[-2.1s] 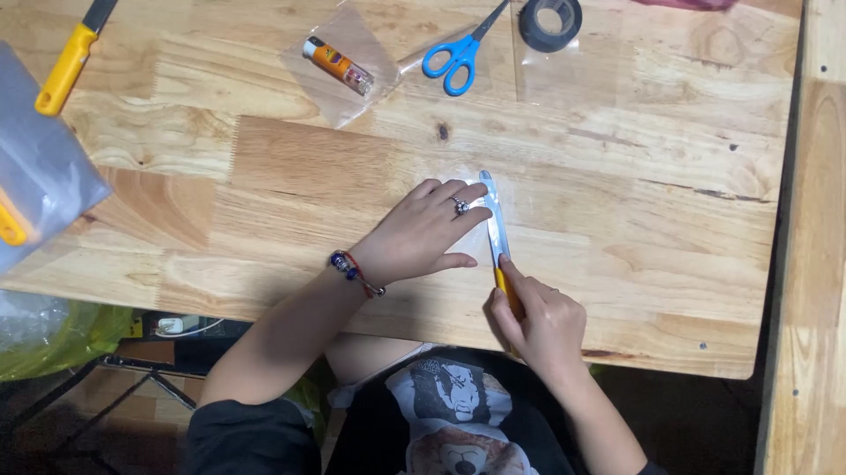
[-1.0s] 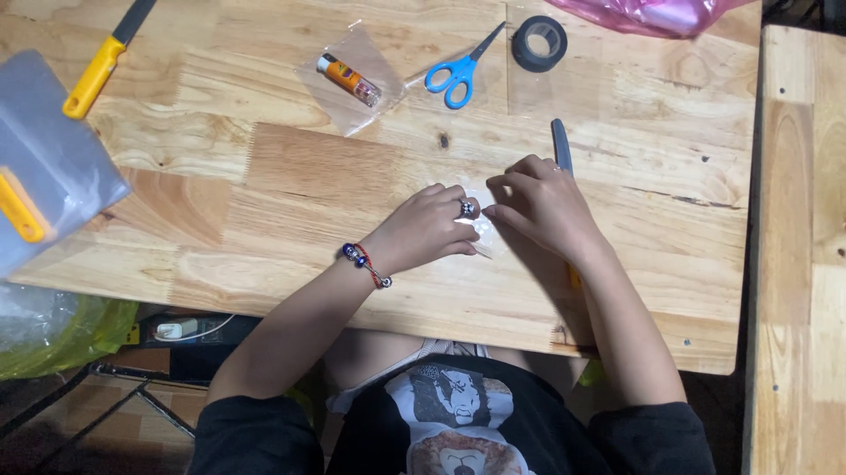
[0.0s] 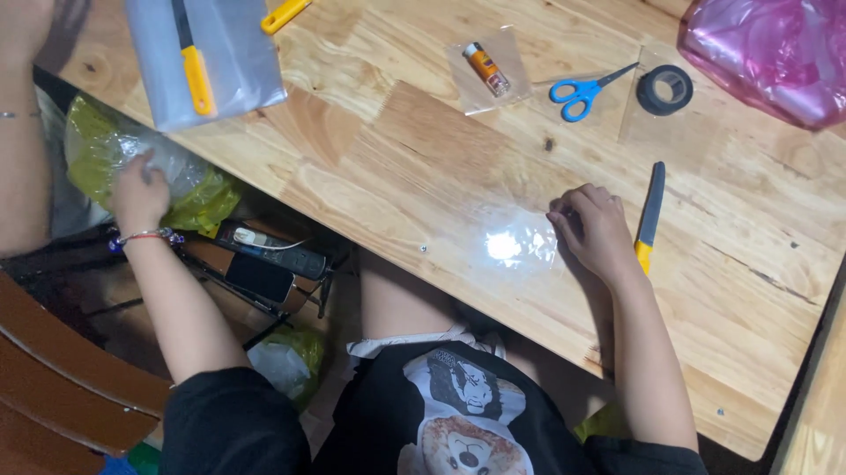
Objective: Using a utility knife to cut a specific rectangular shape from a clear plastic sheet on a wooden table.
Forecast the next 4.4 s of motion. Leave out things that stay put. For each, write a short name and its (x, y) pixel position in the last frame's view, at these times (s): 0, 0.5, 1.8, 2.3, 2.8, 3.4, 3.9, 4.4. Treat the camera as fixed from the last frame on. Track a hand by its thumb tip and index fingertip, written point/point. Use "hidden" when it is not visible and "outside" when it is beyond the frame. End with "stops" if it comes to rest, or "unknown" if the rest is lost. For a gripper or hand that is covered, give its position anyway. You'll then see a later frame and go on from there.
blue-handled scissors: (587, 90) (587, 90) (538, 155) (370, 57) (370, 57) (370, 57) hidden hidden
clear plastic sheet: (516, 240) (536, 209) (567, 119) stops
clear plastic piece: (568, 95) (568, 95) (561, 76) (641, 38) (571, 98) (549, 95) (471, 70) (491, 69)
left hand: (153, 170)/(154, 150) (554, 232)/(560, 169) (556, 76)/(555, 73) (640, 71)/(634, 65) (547, 121)/(550, 117) (549, 109)/(549, 105) (442, 44)/(442, 41) (438, 42)/(434, 35)
right hand: (552, 216)/(558, 214) (556, 220)/(567, 211) (508, 234)/(511, 206) (434, 227)/(423, 204) (601, 107)/(616, 78) (563, 173)/(565, 147) (544, 146)/(546, 144) (488, 82)/(514, 75)

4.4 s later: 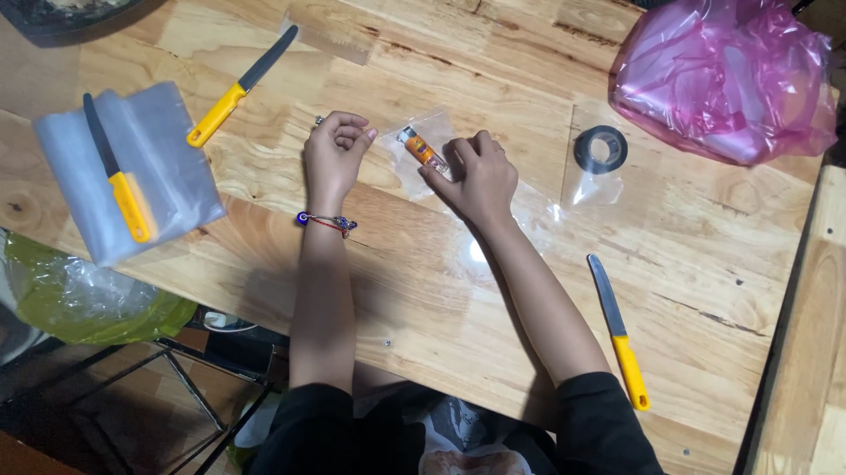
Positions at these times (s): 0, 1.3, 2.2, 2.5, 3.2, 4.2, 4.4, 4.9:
orange lighter: (424, 153) (445, 141) stops
clear plastic sheet: (502, 235) (502, 235) (512, 302) (528, 316) (535, 317) (524, 319) stops
left hand: (371, 131)/(366, 125) (401, 120)/(398, 122) (513, 286)/(513, 271) (518, 296)/(530, 250) (525, 290)/(555, 260) (510, 300)/(517, 266) (511, 299)/(515, 264) (518, 314)/(516, 302)
right hand: (427, 168)/(451, 158) (533, 165)/(510, 167) (615, 222)/(578, 220) (611, 264)/(619, 249) (573, 282)/(584, 280) (554, 318)/(542, 316) (546, 323)/(538, 322) (538, 329)/(537, 322)

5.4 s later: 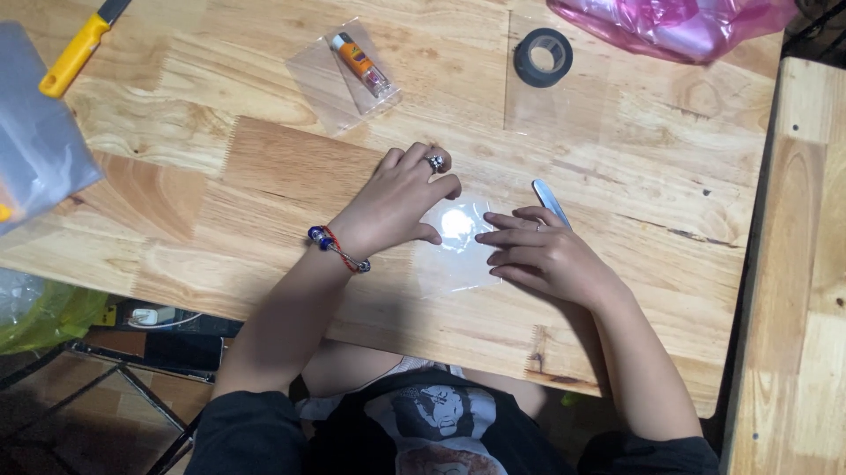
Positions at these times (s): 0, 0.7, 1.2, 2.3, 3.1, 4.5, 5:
left hand: (436, 240)/(448, 201) (435, 236)/(457, 203) (434, 237)/(466, 201) (461, 263)/(455, 219) (458, 264)/(452, 220) (474, 270)/(464, 206) (459, 283)/(460, 205)
right hand: (488, 272)/(491, 266) (487, 275)/(489, 265) (479, 274)/(478, 263) (478, 282)/(477, 262) (486, 247)/(487, 232) (481, 290)/(479, 218) (482, 290)/(481, 216)

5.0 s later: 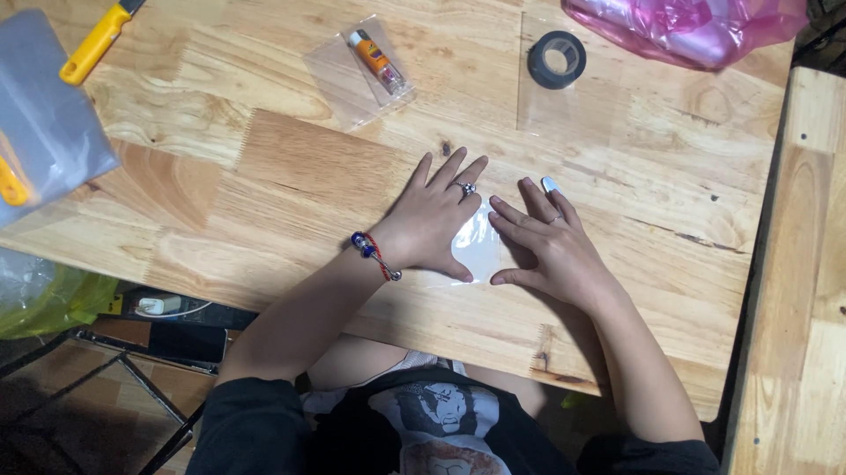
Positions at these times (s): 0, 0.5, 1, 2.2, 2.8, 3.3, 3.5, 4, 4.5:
yellow-handled knife: (551, 190) (551, 190) (547, 324) (512, 384) (495, 345) (489, 311) (494, 301) (496, 305) (504, 315)
right hand: (489, 288)/(491, 215) (587, 259)/(607, 197) (554, 363)/(560, 326) (519, 418)/(520, 387) (502, 374)/(504, 348) (495, 344)/(497, 315) (499, 336)/(502, 309) (503, 337)/(503, 310) (510, 348)/(510, 321)

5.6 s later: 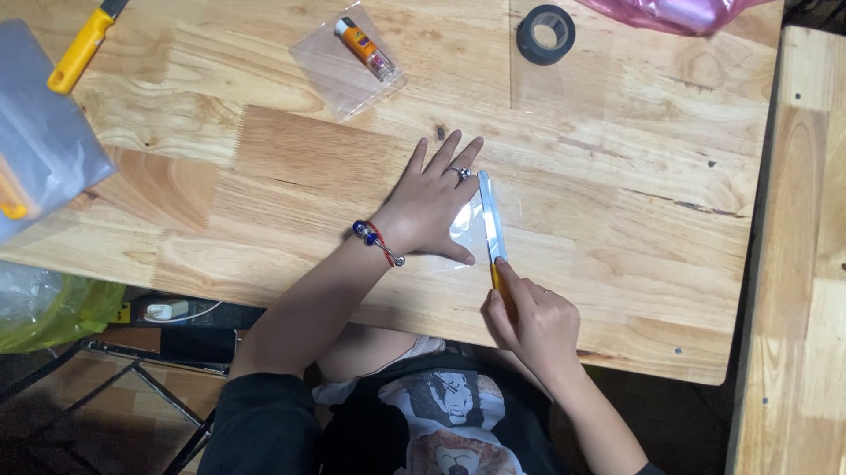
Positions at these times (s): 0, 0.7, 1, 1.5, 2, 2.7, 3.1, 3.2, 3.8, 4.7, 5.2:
yellow-handled knife: (497, 256) (504, 267) (508, 274) (498, 252) (498, 245) (497, 229) (496, 224) (496, 222) (570, 192) stops
left hand: (469, 267)/(468, 188) (469, 267)/(468, 188) (469, 267)/(466, 192) (470, 266)/(469, 189) (470, 266)/(468, 190) (469, 267)/(466, 192) (470, 267)/(462, 195) (469, 267)/(463, 194) (470, 267)/(461, 197) (460, 250)/(467, 170) (490, 224)/(480, 167)
right hand: (498, 290)/(500, 268) (508, 303)/(508, 280) (514, 310)/(514, 281) (500, 286)/(502, 263) (499, 279)/(500, 253) (499, 265)/(501, 237) (500, 261)/(500, 235) (500, 259)/(500, 231) (563, 228)/(575, 198) (572, 153)/(569, 142) outside

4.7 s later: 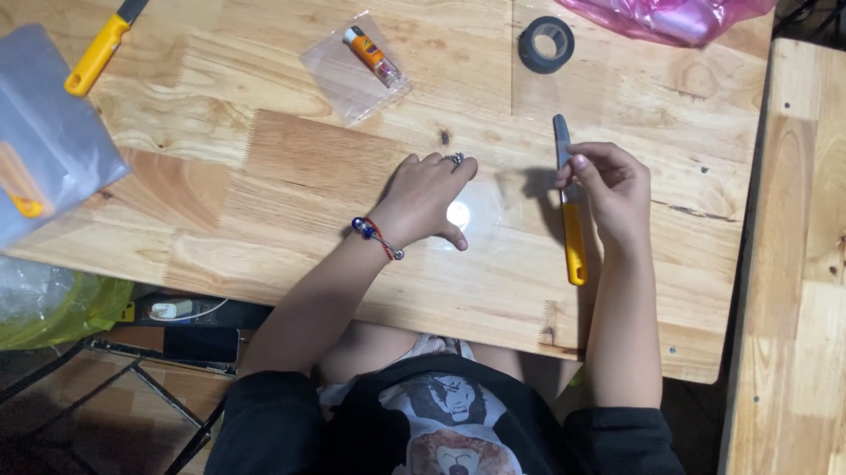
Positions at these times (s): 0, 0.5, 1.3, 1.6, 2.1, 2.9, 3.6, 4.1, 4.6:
orange lighter: (373, 57) (373, 57) (373, 57) (363, 43) outside (382, 53) stops
pink plastic bag: (665, 18) (665, 18) (665, 18) (665, 18) (665, 18) (665, 18) outside outside outside
clear plastic sheet: (463, 220) (473, 220) (394, 169) (355, 127) (355, 63) stops
left hand: (463, 250)/(470, 173) (492, 225)/(482, 170) (466, 157)/(468, 156) (370, 132)/(378, 127) (338, 62)/(319, 45) (500, 15)/(497, 7) outside outside outside
right hand: (572, 157)/(568, 147) (17, 88)/outside (12, 262)/outside (373, 73)/(381, 36) (409, 12)/outside (762, 59)/(776, 44) (747, 64)/(755, 56) (753, 68)/(760, 66) (754, 68)/(758, 65)

